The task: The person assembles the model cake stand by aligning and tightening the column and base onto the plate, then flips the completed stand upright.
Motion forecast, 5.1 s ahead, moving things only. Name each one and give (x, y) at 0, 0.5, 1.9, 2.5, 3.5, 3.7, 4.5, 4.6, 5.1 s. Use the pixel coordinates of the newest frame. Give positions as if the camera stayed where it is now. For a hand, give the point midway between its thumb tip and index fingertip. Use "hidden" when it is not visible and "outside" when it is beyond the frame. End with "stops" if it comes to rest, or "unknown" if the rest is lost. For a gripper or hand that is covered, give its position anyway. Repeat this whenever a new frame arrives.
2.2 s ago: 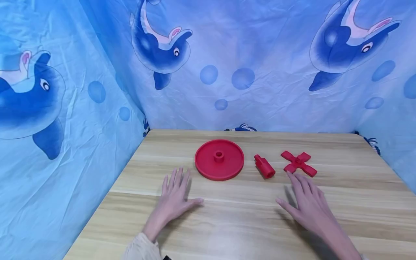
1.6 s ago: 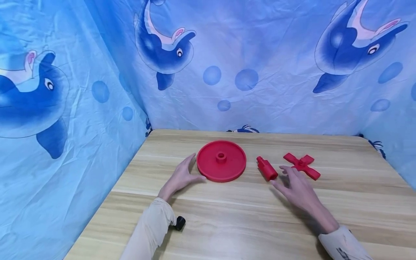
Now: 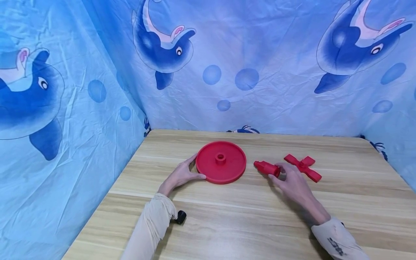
red cylindrical column: (268, 168) (270, 166) (253, 157) (242, 155) (229, 154) (229, 154) (225, 152) (225, 152) (222, 151)
right hand: (271, 173) (273, 169) (255, 159) (243, 156) (230, 153) (229, 153) (224, 148) (223, 148) (219, 146)

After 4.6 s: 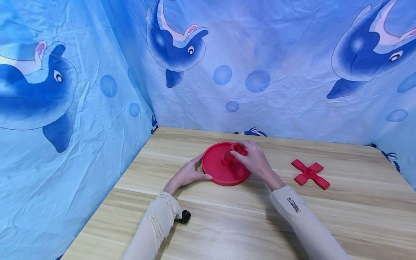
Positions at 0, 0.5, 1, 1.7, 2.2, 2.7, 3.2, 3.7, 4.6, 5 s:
right hand: (231, 149) (227, 147) stops

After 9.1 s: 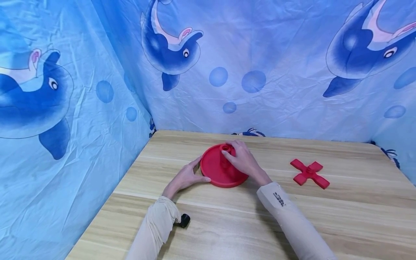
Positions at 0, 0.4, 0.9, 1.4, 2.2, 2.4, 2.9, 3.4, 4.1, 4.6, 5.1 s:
right hand: (221, 148) (221, 149) (225, 149) (246, 152) (288, 157) (299, 160) (315, 169) (321, 182) (322, 184) (324, 179) (322, 173)

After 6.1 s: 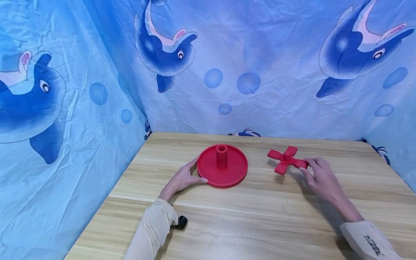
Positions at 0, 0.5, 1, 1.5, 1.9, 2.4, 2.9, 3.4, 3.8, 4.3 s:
red cross-shaped base: (287, 159) (278, 157) (269, 154) (261, 152) (257, 150) (251, 149) (246, 148) (239, 147) (236, 146) (231, 150)
right hand: (301, 167) (291, 164) (281, 162) (273, 159) (269, 156) (264, 154) (258, 154) (251, 151) (248, 150) (243, 154)

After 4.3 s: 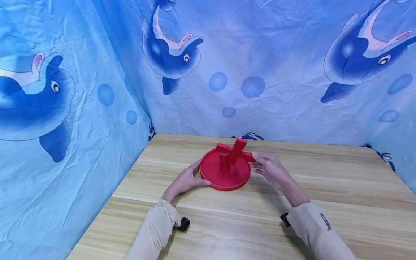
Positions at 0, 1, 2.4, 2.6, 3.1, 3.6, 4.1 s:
red cross-shaped base: (235, 152) (225, 151) stops
right hand: (247, 157) (236, 155) (233, 156) (231, 158) (241, 157) (237, 152) (234, 157)

